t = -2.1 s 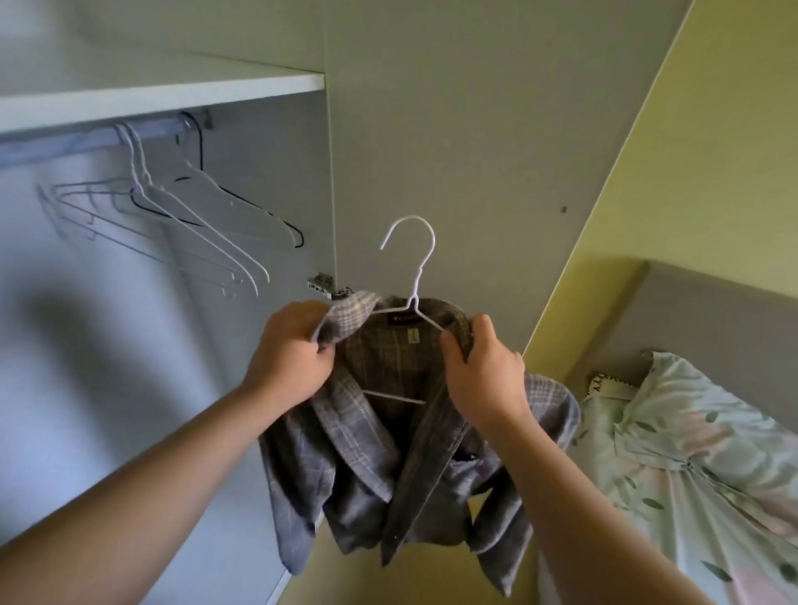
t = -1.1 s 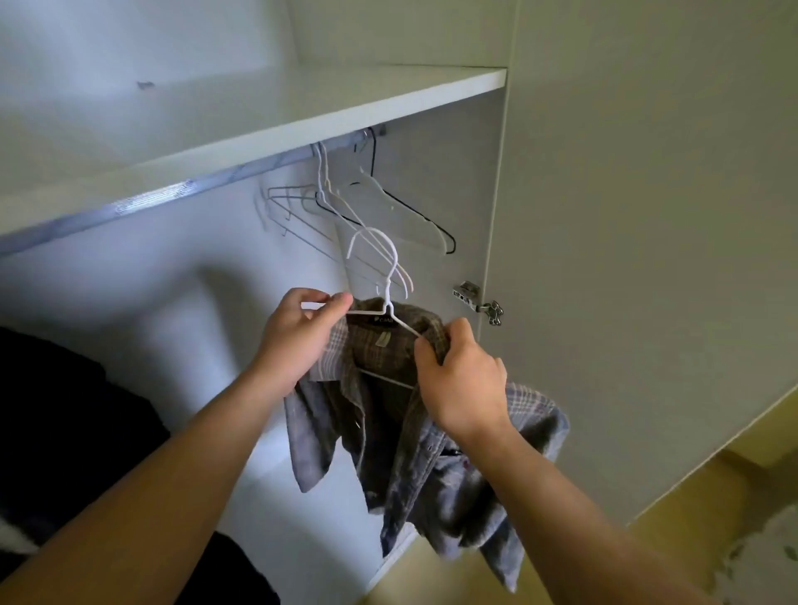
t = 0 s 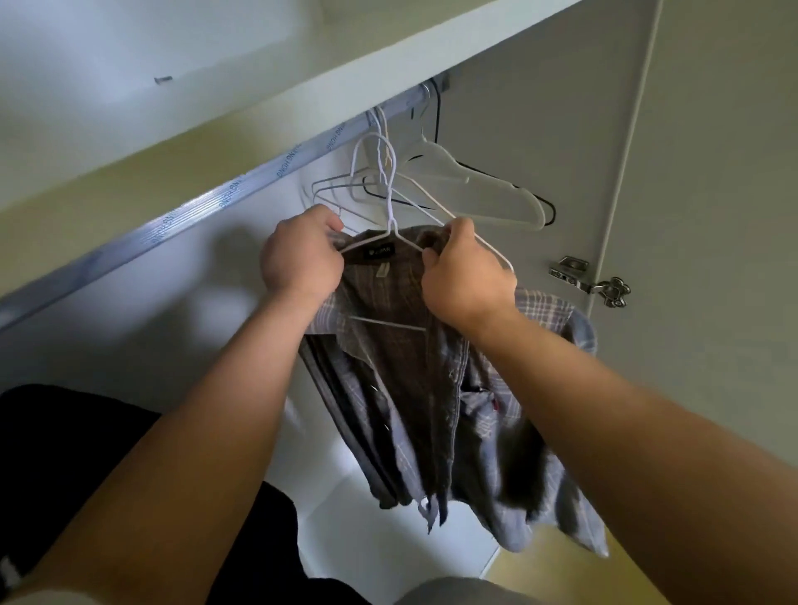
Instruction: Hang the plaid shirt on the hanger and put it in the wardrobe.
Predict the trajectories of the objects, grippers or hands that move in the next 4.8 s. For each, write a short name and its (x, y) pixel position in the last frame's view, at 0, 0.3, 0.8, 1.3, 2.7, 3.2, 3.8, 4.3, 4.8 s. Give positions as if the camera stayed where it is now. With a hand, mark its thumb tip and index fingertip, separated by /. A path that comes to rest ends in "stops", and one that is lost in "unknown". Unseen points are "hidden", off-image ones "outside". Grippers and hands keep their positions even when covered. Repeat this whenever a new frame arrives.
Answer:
gray plaid shirt: (430, 380) (404, 339) (388, 306) (383, 331) (374, 324) (368, 316) (372, 314) (370, 324) (380, 321)
white wire hanger: (391, 237) (365, 202) (348, 190) (343, 221) stops
left hand: (321, 247)/(340, 228) (305, 227)/(321, 195) (294, 222)/(312, 189) (297, 222)/(307, 226) (297, 228)/(309, 238) (277, 269)/(274, 259) (259, 291)/(274, 268) (258, 274)/(254, 265) (276, 295)/(248, 279)
right hand: (433, 244)/(449, 234) (399, 216)/(412, 205) (384, 202)/(397, 179) (377, 228)/(381, 214) (378, 202)/(377, 205) (396, 225)/(383, 211) (398, 233)/(391, 208) (419, 249)/(404, 217) (422, 277)/(433, 274)

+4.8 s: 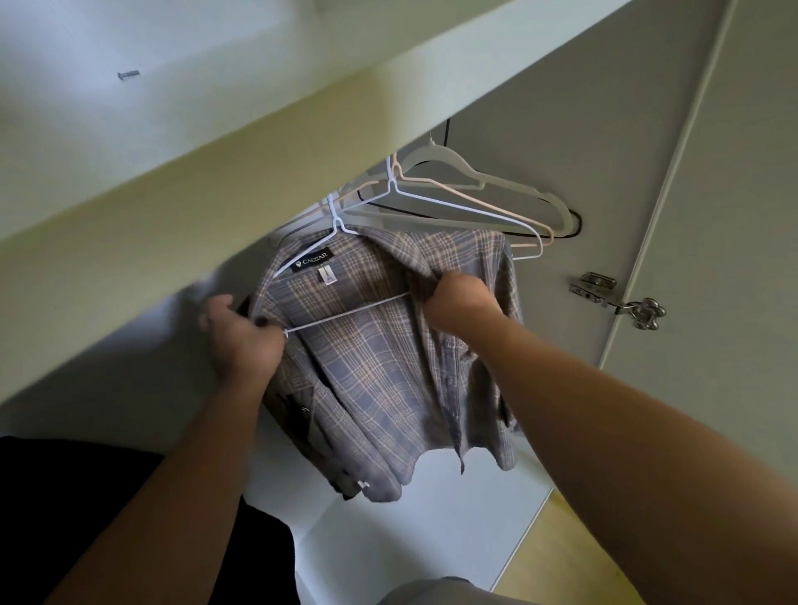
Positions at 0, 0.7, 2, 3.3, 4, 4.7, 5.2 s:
gray plaid shirt: (387, 349) (385, 341) (392, 340) (391, 375) (382, 368) (391, 367) (383, 366)
left hand: (267, 321)/(235, 304) (308, 377)/(297, 379) (318, 352)/(311, 352) (372, 425)/(376, 416) (376, 419)/(378, 410) (380, 417)/(384, 410) (372, 412)/(382, 407)
right hand: (433, 299)/(444, 295) (434, 358)/(445, 372) (458, 388)/(456, 379) (405, 418)/(407, 411) (401, 419)/(407, 437) (413, 425)/(399, 433) (387, 423)/(393, 418)

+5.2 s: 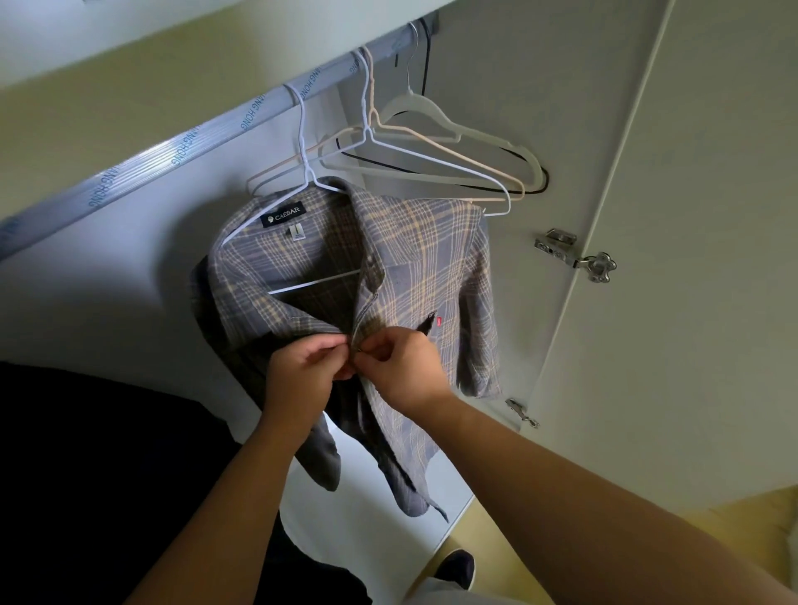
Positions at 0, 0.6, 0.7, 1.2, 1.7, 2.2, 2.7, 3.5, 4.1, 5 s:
left hand: (345, 346)/(353, 341) (351, 336)/(350, 329) (349, 335)/(346, 330) (354, 377)/(345, 365) (361, 381)/(360, 377) (357, 394)/(355, 396) (356, 412)/(349, 410) (369, 415)/(370, 428) (372, 407)/(374, 424) (374, 423)/(377, 424)
right hand: (358, 356)/(365, 352) (353, 350)/(361, 352) (355, 349)/(359, 353) (363, 350)/(363, 351) (364, 405)/(368, 383) (398, 390)/(405, 390) (406, 413)/(415, 423) (397, 411)/(401, 419) (390, 421)/(390, 428) (390, 422)/(385, 424)

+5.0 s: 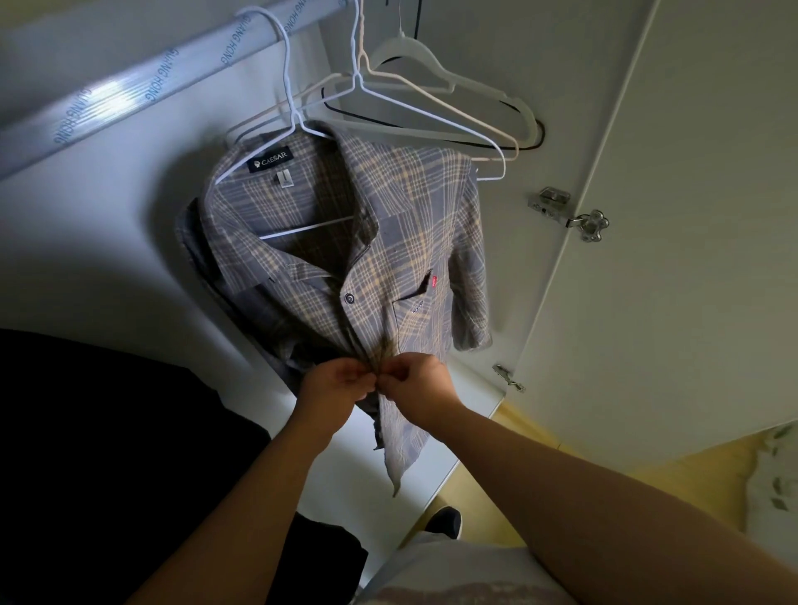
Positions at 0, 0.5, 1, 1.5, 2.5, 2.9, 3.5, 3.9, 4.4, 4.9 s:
left hand: (369, 382)/(372, 382) (366, 382)/(375, 385) (373, 369)/(373, 375) (369, 365)/(373, 370) (369, 369)/(373, 371) (367, 366)/(375, 364) (373, 373)/(381, 364) (407, 391)/(398, 396) (381, 375)/(376, 372) (385, 369)/(385, 374)
right hand: (385, 380)/(380, 382) (375, 381)/(384, 382) (374, 384)/(390, 384) (371, 383)/(388, 384) (379, 370)/(378, 385) (381, 373)/(381, 377) (398, 359)/(401, 373) (402, 354)/(392, 348) (404, 373)/(404, 374) (405, 379)/(414, 385)

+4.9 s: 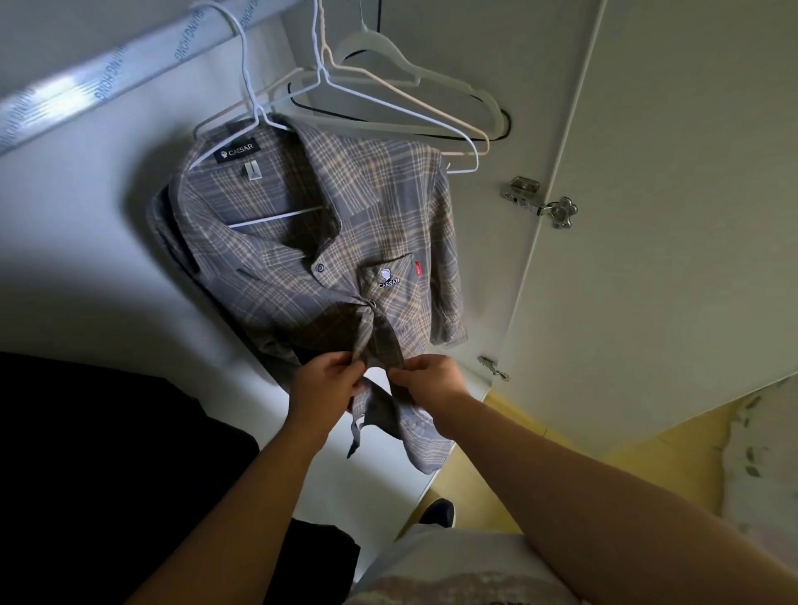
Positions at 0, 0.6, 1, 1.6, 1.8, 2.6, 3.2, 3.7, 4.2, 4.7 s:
left hand: (365, 365)/(366, 369) (354, 373)/(354, 376) (364, 387)/(365, 381) (365, 384)/(371, 377) (364, 384)/(368, 377) (369, 391)/(365, 382) (386, 373)/(376, 397) (378, 377)/(372, 376) (385, 376)/(383, 374) (396, 345)/(391, 346)
right hand: (387, 373)/(395, 379) (393, 375)/(402, 377) (394, 379)/(397, 384) (382, 390)/(382, 388) (391, 392)/(377, 385) (392, 402)/(383, 402) (381, 393)/(383, 400) (391, 391)/(394, 392) (399, 381)/(396, 384) (381, 395)/(398, 375)

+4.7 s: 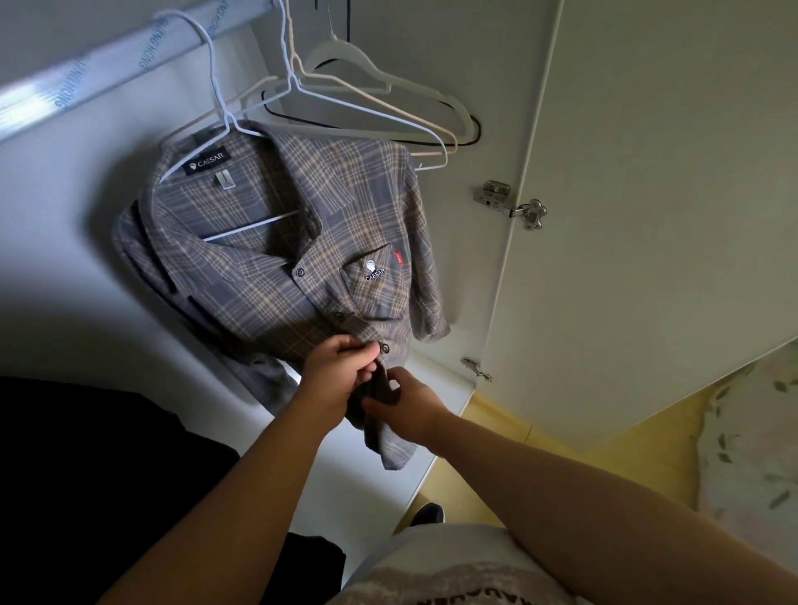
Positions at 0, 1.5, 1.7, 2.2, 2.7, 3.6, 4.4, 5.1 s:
left hand: (376, 349)/(370, 350) (354, 365)/(354, 359) (335, 353)/(348, 345) (366, 358)/(369, 369) (373, 369)/(374, 378) (377, 367)/(373, 382) (369, 371)/(368, 387) (374, 380)/(374, 385)
right hand: (362, 400)/(379, 379) (404, 384)/(397, 368) (402, 387)/(399, 368) (394, 383)/(392, 374) (395, 383)/(392, 371) (388, 382)/(389, 369) (386, 384)/(384, 371) (381, 389)/(384, 376)

